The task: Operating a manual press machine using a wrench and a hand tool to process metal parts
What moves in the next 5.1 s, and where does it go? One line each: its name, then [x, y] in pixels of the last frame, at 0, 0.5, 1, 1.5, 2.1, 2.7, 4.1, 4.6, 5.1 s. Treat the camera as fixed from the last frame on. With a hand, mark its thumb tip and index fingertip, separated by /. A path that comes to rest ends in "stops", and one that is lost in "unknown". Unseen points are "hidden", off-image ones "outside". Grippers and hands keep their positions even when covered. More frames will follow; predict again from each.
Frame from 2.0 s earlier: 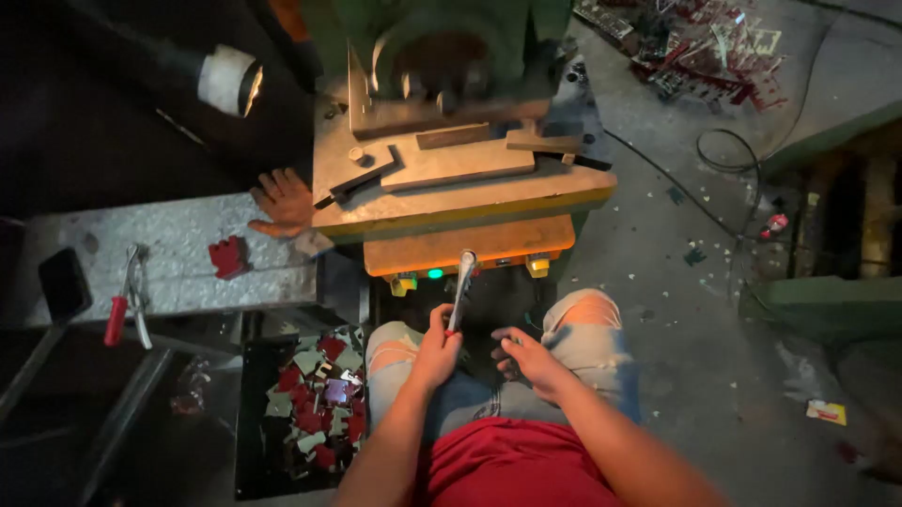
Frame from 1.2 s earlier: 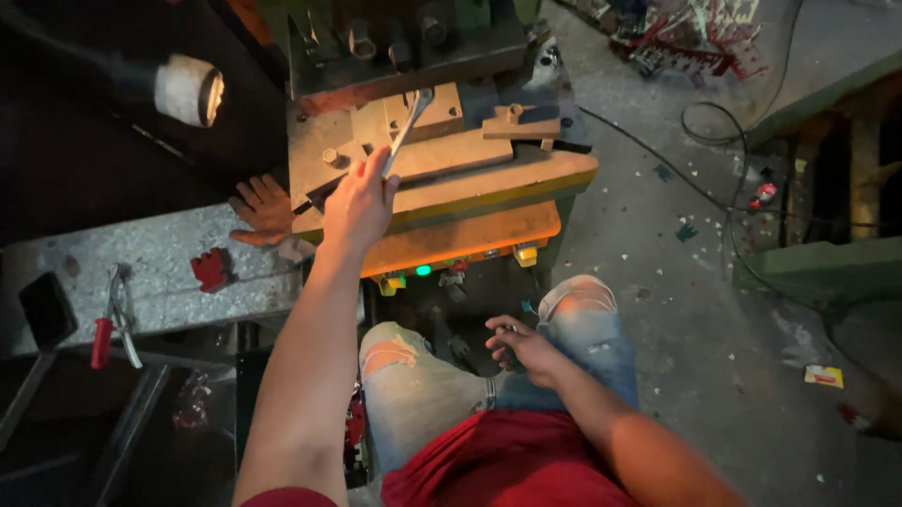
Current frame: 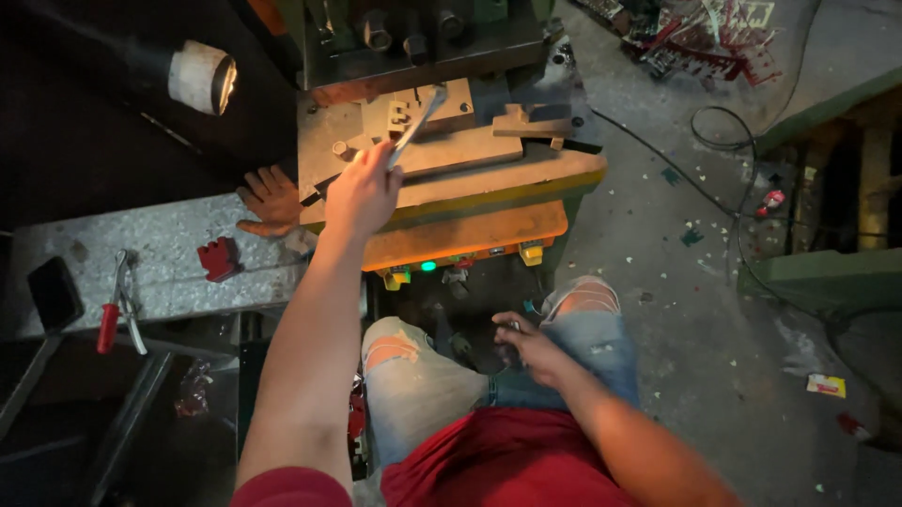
red-handled suction pliers: [409, 135] [373, 172] [311, 424] [480, 333] [419, 144] [399, 136] [459, 305] [430, 255] [415, 127]
small stack of notched metal plates: [510, 345] [510, 341] [526, 316] [537, 298] [513, 354] [505, 358] [835, 223] [529, 338] [525, 333]
grey-green notched plate: [399, 114] [380, 113] hidden hidden hidden hidden hidden hidden hidden
grey-green notched plate: hidden [510, 341] [523, 313] [493, 277] [428, 104] [425, 108] hidden hidden hidden
left hand: [398, 173]/[391, 145] [376, 186]/[381, 161] [316, 451]/[322, 449] [468, 389]/[467, 358] [421, 172]/[425, 178] [404, 153]/[405, 155] [447, 342]/[453, 324] [427, 289]/[425, 266] [408, 155]/[402, 133]
right hand: [501, 330]/[495, 318] [514, 334]/[497, 310] [538, 307]/[523, 278] [550, 274]/[532, 254] [505, 343]/[498, 321] [507, 342]/[493, 323] outside/[884, 182] [518, 331]/[515, 322] [508, 331]/[503, 316]

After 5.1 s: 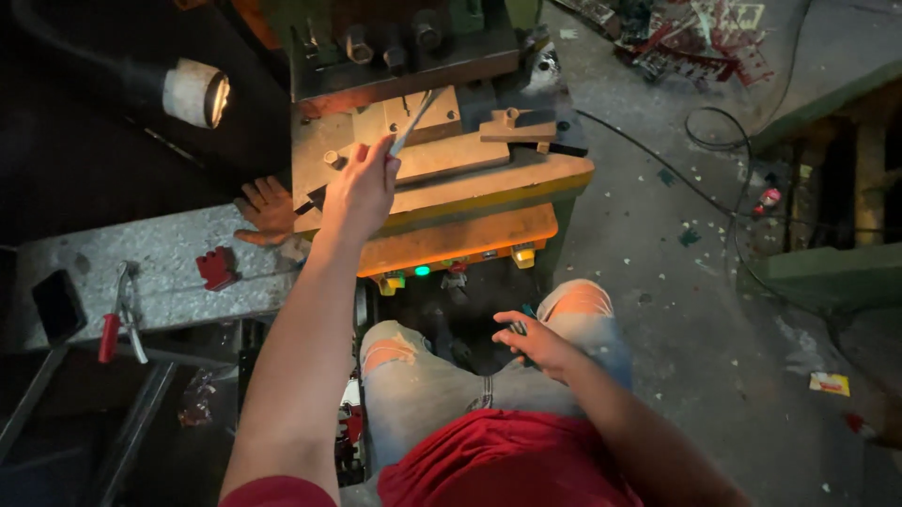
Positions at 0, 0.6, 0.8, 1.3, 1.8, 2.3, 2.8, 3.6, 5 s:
red-handled suction pliers: [404, 134] [389, 145] [401, 155] [376, 176] [278, 451] [509, 323] [415, 148] [425, 256] [411, 149]
small stack of notched metal plates: [519, 335] [525, 336] [522, 337] [558, 297] [631, 285] [569, 283] [514, 352] [512, 355] [518, 342]
grey-green notched plate: hidden hidden hidden [558, 294] [632, 278] [546, 261] [429, 109] [421, 105] hidden
left hand: [397, 161]/[392, 139] [376, 174]/[380, 171] [391, 186]/[397, 185] [363, 180]/[385, 186] [311, 436]/[300, 425] [488, 378]/[488, 343] [412, 171]/[412, 173] [432, 288]/[420, 268] [400, 187]/[394, 166]
right hand: [502, 333]/[497, 319] [516, 329]/[508, 308] [518, 332]/[507, 308] [583, 285]/[565, 251] [659, 283]/[645, 240] [570, 271]/[552, 231] [512, 326]/[500, 318] [506, 350]/[494, 325] [517, 327]/[505, 311]

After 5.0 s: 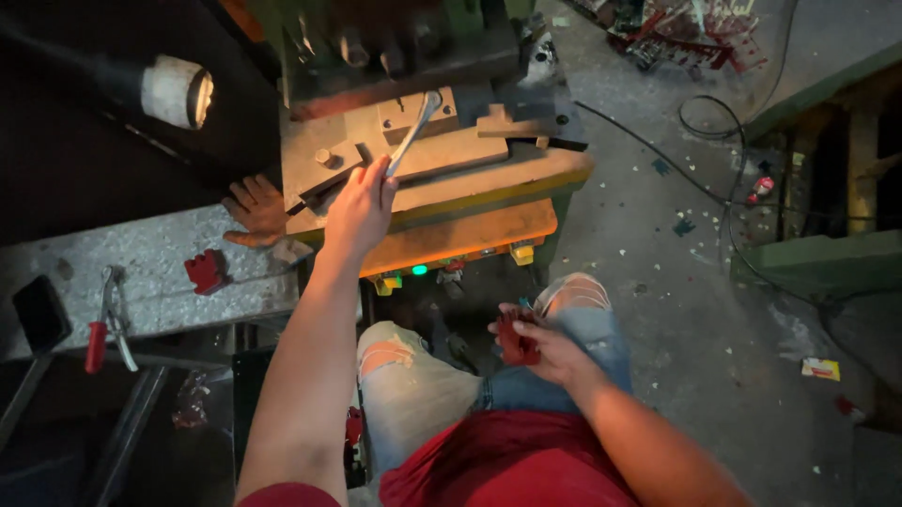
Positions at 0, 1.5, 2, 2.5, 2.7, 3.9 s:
red-handled suction pliers: [404, 142] [464, 312] [403, 143] [397, 127] [395, 180] [423, 279]
small stack of notched metal plates: [516, 338] [538, 298] [513, 351] [516, 348] [516, 350] hidden
red notched plate: [516, 338] [486, 243] [409, 99] [417, 92] [417, 92] hidden
red notched plate: hidden [537, 298] [513, 351] [516, 348] [516, 350] hidden
left hand: [393, 182]/[387, 160] [452, 364]/[448, 335] [405, 165]/[408, 180] [395, 137]/[407, 144] [417, 221]/[405, 196] [437, 315]/[429, 295]
right hand: [515, 324]/[503, 307] [550, 273]/[533, 257] [505, 328]/[495, 318] [507, 324]/[494, 317] [511, 323]/[498, 316] [494, 412]/[491, 412]

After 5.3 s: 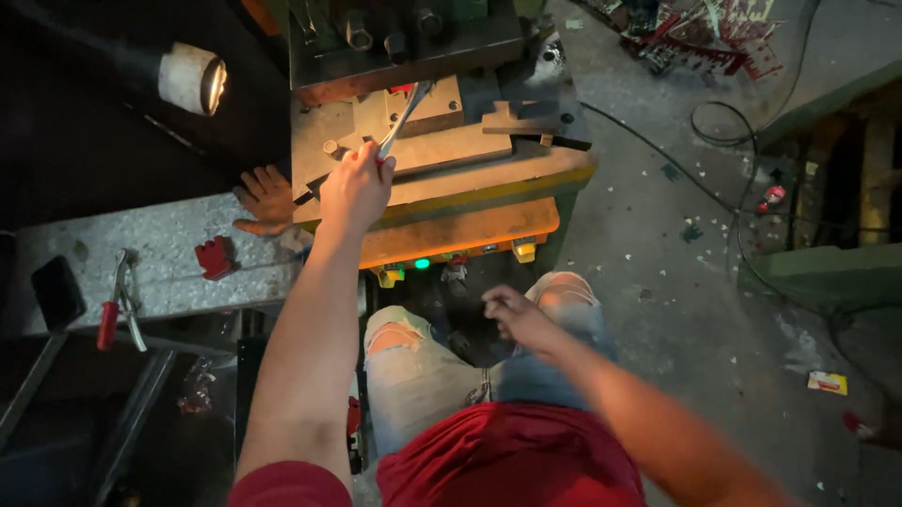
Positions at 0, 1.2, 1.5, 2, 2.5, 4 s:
red-handled suction pliers: [395, 130] [458, 336] [437, 239] [405, 143] [382, 166] [409, 125]
small stack of notched metal plates: hidden [511, 279] [530, 300] [517, 339] [509, 335] [513, 329]
red notched plate: hidden [508, 274] [450, 171] [421, 101] [416, 103] [394, 97]
red notched plate: hidden hidden [531, 301] [517, 339] hidden [514, 329]
left hand: [391, 162]/[375, 156] [441, 391]/[441, 357] [426, 279]/[432, 266] [407, 165]/[410, 174] [398, 196]/[398, 183] [400, 157]/[396, 142]
right hand: [491, 308]/[486, 300] [522, 276]/[507, 236] [535, 268]/[524, 264] [512, 310]/[502, 305] [501, 329]/[501, 309] [515, 324]/[502, 299]

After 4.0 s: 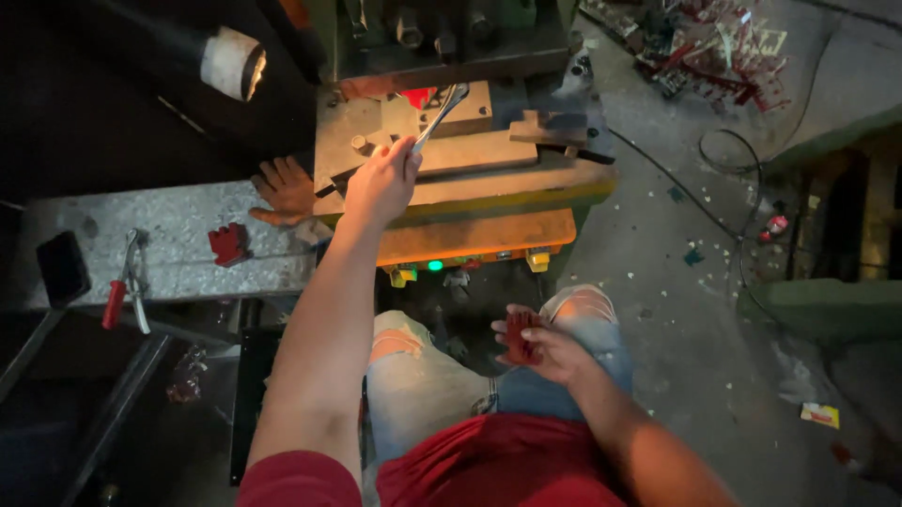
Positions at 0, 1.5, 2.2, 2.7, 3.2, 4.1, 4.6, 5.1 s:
red-handled suction pliers: [430, 127] [464, 259] [434, 140] [324, 240] [185, 273] [242, 218] [247, 217] [263, 213]
small stack of notched metal plates: [520, 338] [552, 301] [515, 363] [526, 362] [543, 348] [550, 347] [540, 351] [533, 349]
stack of red notched plates: [228, 244] [228, 244] [228, 244] [228, 244] [228, 244] [248, 254] [257, 259] [257, 261]
red notched plate: [520, 338] [477, 194] [448, 107] [448, 91] [448, 91] hidden hidden hidden
left hand: [418, 158]/[415, 143] [452, 298]/[450, 280] [428, 161]/[431, 177] [364, 263]/[348, 261] [231, 277]/[214, 285] [262, 237]/[236, 249] [273, 241]/[247, 248] [269, 241]/[253, 242]
right hand: [522, 333]/[510, 307] [566, 275]/[557, 258] [508, 338]/[495, 331] [521, 339]/[512, 329] [540, 313]/[527, 316] [548, 314]/[534, 314] [539, 321]/[527, 318] [532, 319]/[520, 316]

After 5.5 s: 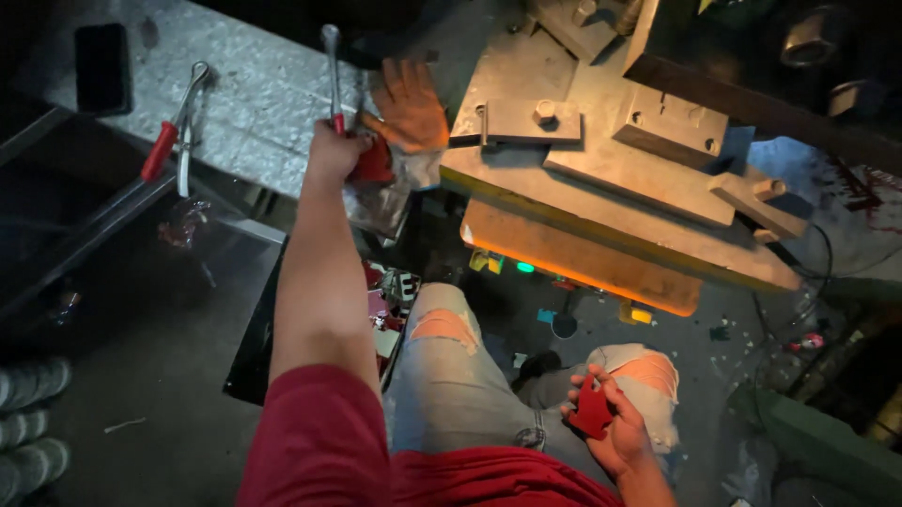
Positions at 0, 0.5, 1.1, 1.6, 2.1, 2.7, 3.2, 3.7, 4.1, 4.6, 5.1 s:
red-handled suction pliers: [335, 92] [399, 210] [601, 342] [621, 367] [624, 424] [700, 179] [680, 175] [611, 139] [337, 311] [561, 458] [634, 215]
small stack of notched metal plates: [591, 407] [536, 355] [592, 423] [617, 440] [591, 460] [591, 459] [558, 443] [557, 438] [645, 432] [676, 462] [550, 439]
stack of red notched plates: [371, 159] [434, 293] [598, 437] [626, 452] [607, 475] [618, 481] [582, 462] [577, 456] [676, 452] [716, 490] [574, 460]
red notched plate: hidden hidden hidden hidden hidden hidden [655, 119] [636, 97] hidden hidden hidden
red notched plate: hidden hidden hidden hidden hidden [591, 459] [611, 449] [630, 439] [646, 430] [675, 457] [700, 165]
left hand: [367, 140]/[338, 129] [448, 275]/[429, 268] [599, 419]/[583, 365] [595, 442]/[588, 383] [587, 470]/[593, 426] [655, 205]/[680, 173] [632, 202]/[647, 173] [596, 169]/[582, 163] [335, 374]/[332, 340] outside/[535, 469] [612, 257]/[606, 238]
right hand: [609, 386]/[593, 368] [544, 325]/[525, 301] [625, 389]/[578, 359] [654, 414]/[616, 401] [596, 445]/[574, 423] [615, 460]/[589, 416] [551, 450]/[561, 390] [556, 444]/[563, 398] [678, 450]/[666, 392] [712, 483]/[693, 409] [528, 467]/[545, 405]

